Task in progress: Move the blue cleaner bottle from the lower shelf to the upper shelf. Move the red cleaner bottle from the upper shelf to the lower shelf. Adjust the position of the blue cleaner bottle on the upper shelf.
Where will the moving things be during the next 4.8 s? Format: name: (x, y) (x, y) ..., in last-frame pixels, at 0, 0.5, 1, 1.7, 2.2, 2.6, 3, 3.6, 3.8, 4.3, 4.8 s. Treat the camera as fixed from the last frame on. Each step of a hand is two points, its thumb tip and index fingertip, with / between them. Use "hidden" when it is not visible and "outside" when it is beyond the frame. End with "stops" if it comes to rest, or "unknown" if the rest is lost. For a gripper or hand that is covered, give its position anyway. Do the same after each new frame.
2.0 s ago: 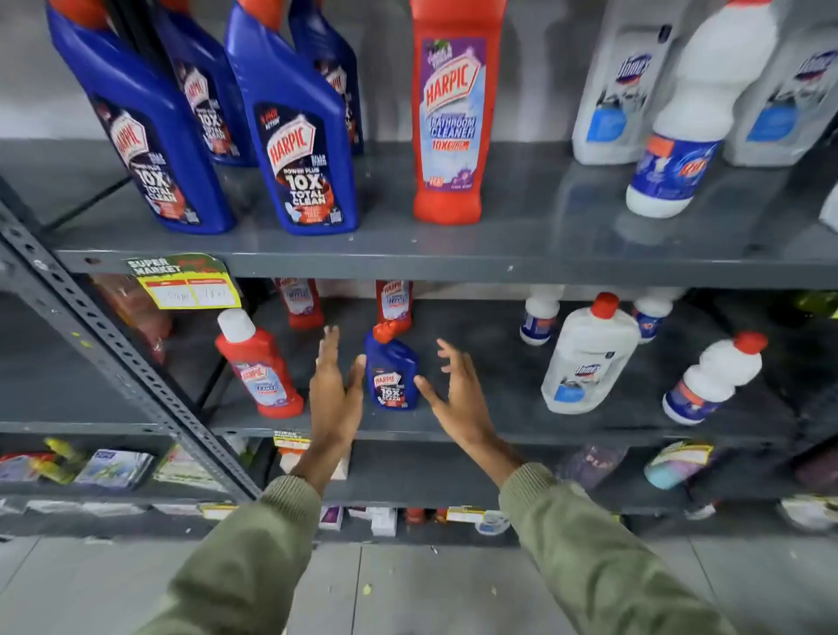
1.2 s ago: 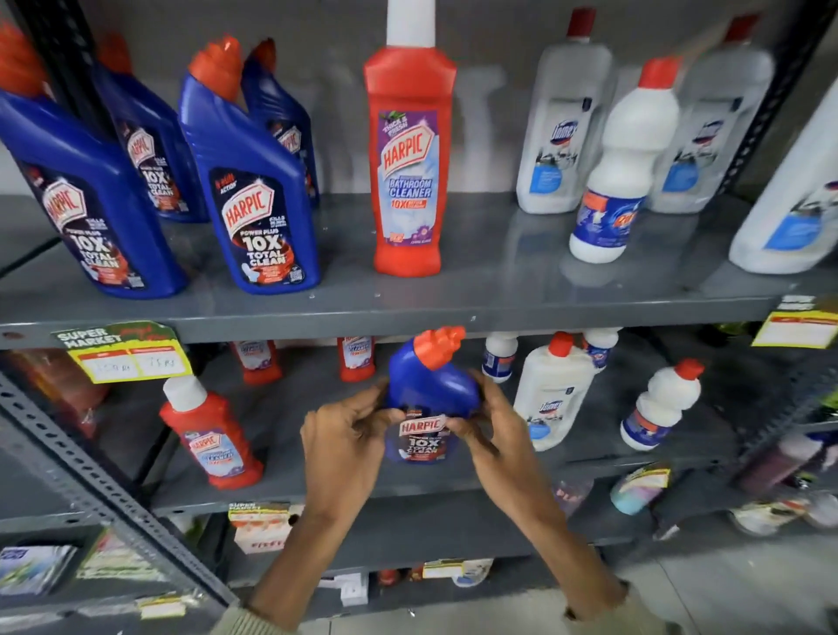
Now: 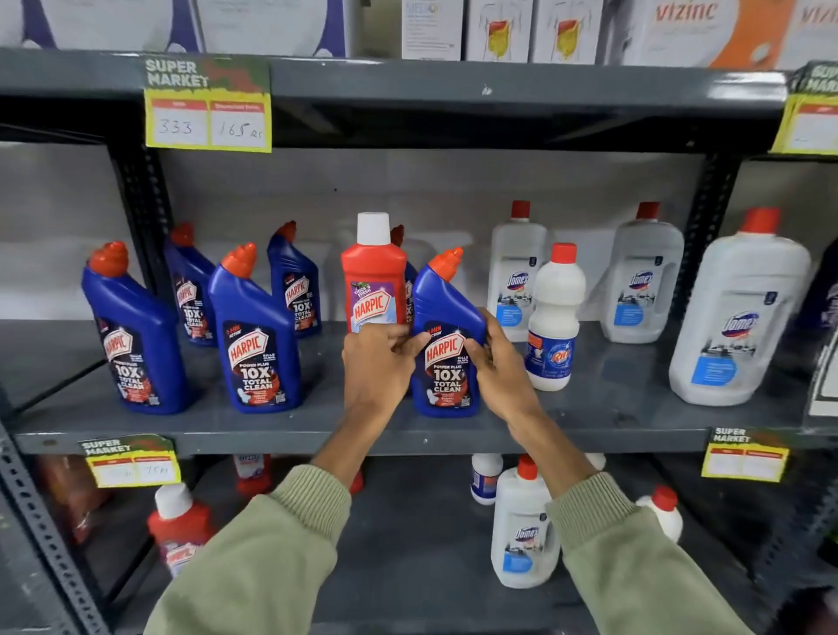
blue Harpic toilet cleaner bottle: (446, 339) (438, 338) (438, 338) (438, 338) (438, 338) (438, 338) (438, 338) (438, 338) (438, 338) (426, 339) (368, 334)
red Harpic bathroom cleaner bottle: (375, 295) (375, 295) (368, 316) (334, 559) (321, 519) (327, 528) (329, 530) (341, 541) stops
left hand: (426, 335)/(420, 332) (349, 292)/(315, 267) (351, 305)/(351, 298) (309, 572)/(315, 540) (303, 534)/(304, 536) (311, 541)/(312, 535) (317, 541)/(314, 523) (361, 409)/(348, 377) (416, 357)/(394, 325) (394, 365)/(392, 350) (339, 365)/(342, 356)
right hand: (468, 339)/(472, 312) (396, 243)/(422, 187) (371, 274)/(387, 246) (336, 541)/(351, 493) (329, 512)/(336, 481) (332, 513)/(338, 484) (334, 522)/(346, 485) (416, 411)/(430, 390) (484, 343)/(511, 319) (430, 368)/(444, 353) (376, 366)/(392, 350)

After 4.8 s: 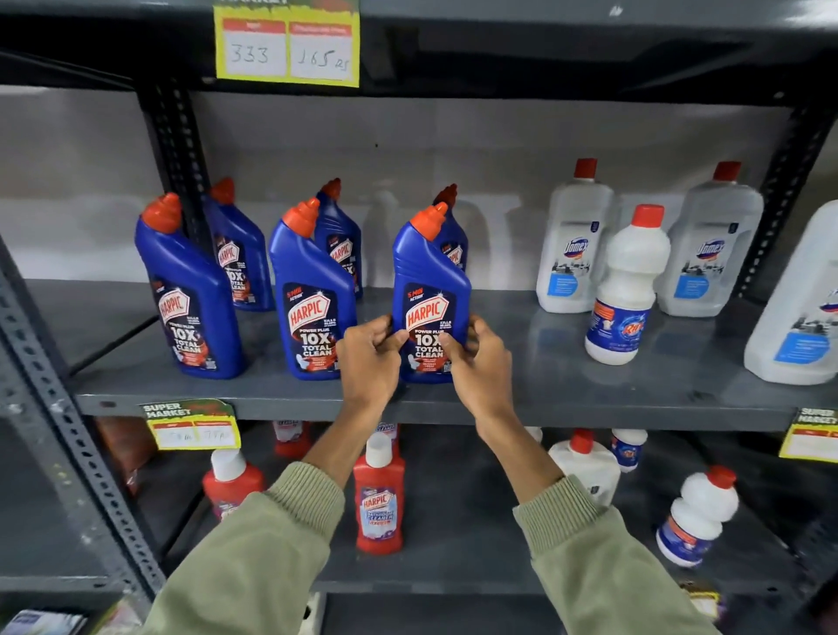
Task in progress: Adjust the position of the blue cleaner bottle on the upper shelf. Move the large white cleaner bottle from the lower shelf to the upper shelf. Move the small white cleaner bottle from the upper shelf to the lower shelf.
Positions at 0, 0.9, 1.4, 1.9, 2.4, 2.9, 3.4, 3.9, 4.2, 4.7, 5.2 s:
large white Domex cleaner bottle: (585, 474) (585, 474) (585, 474) (578, 493) (666, 501) (626, 306) (597, 291) stops
small white Rin bottle with red cap: (627, 288) (627, 288) (627, 288) (627, 288) (627, 288) (627, 288) (627, 288) (627, 288) (636, 282) (778, 316) (675, 514)
left hand: (400, 331)/(402, 322) (433, 325)/(399, 288) (600, 457)/(590, 431) (575, 495)/(540, 464) (681, 528)/(650, 464) (604, 287)/(612, 253) (575, 267)/(574, 241) (721, 330)/(707, 293) (703, 345)/(688, 307) (757, 358)/(737, 310) (646, 554)/(635, 499)
right hand: (440, 333)/(454, 317) (490, 327)/(506, 306) (654, 429)/(637, 430) (599, 495)/(598, 469) (701, 502)/(688, 466) (666, 285)/(658, 258) (631, 272)/(625, 247) (643, 305)/(654, 275) (634, 308)/(620, 287) (769, 359)/(772, 315) (691, 555)/(675, 501)

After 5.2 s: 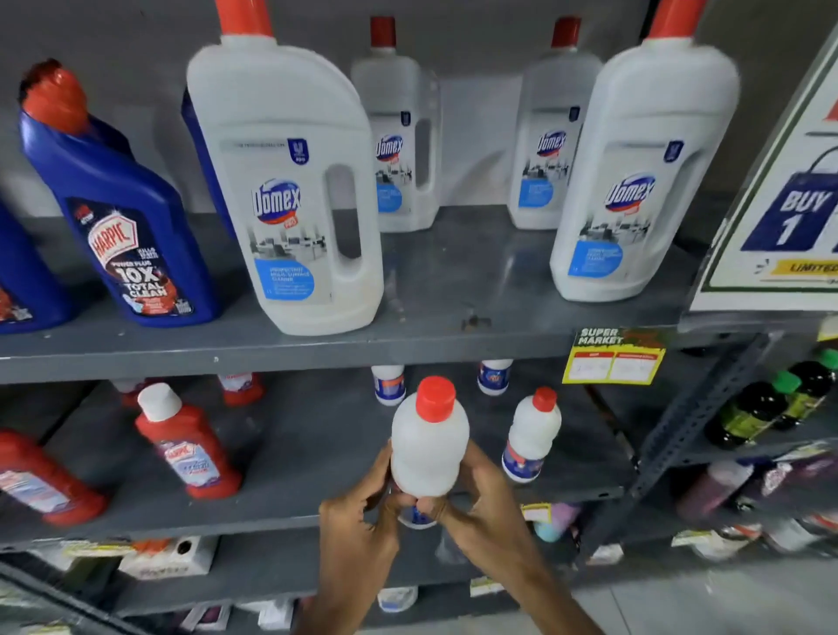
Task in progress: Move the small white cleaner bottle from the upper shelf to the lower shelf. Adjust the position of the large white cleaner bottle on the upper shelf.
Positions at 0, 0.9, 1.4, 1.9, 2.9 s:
large white Domex cleaner bottle: (291, 181) (291, 181) (291, 181) (298, 190) (386, 182)
small white Rin bottle with red cap: (427, 452) (398, 424) (394, 434) stops
left hand: (403, 492)/(395, 438) (386, 454)/(390, 422) (307, 425)/(282, 385) (261, 237)/(254, 204) (356, 226)/(349, 207)
right hand: (410, 499)/(420, 440) (394, 455)/(402, 421) (418, 411)/(439, 377) (347, 220)/(366, 187) (433, 222)/(439, 184)

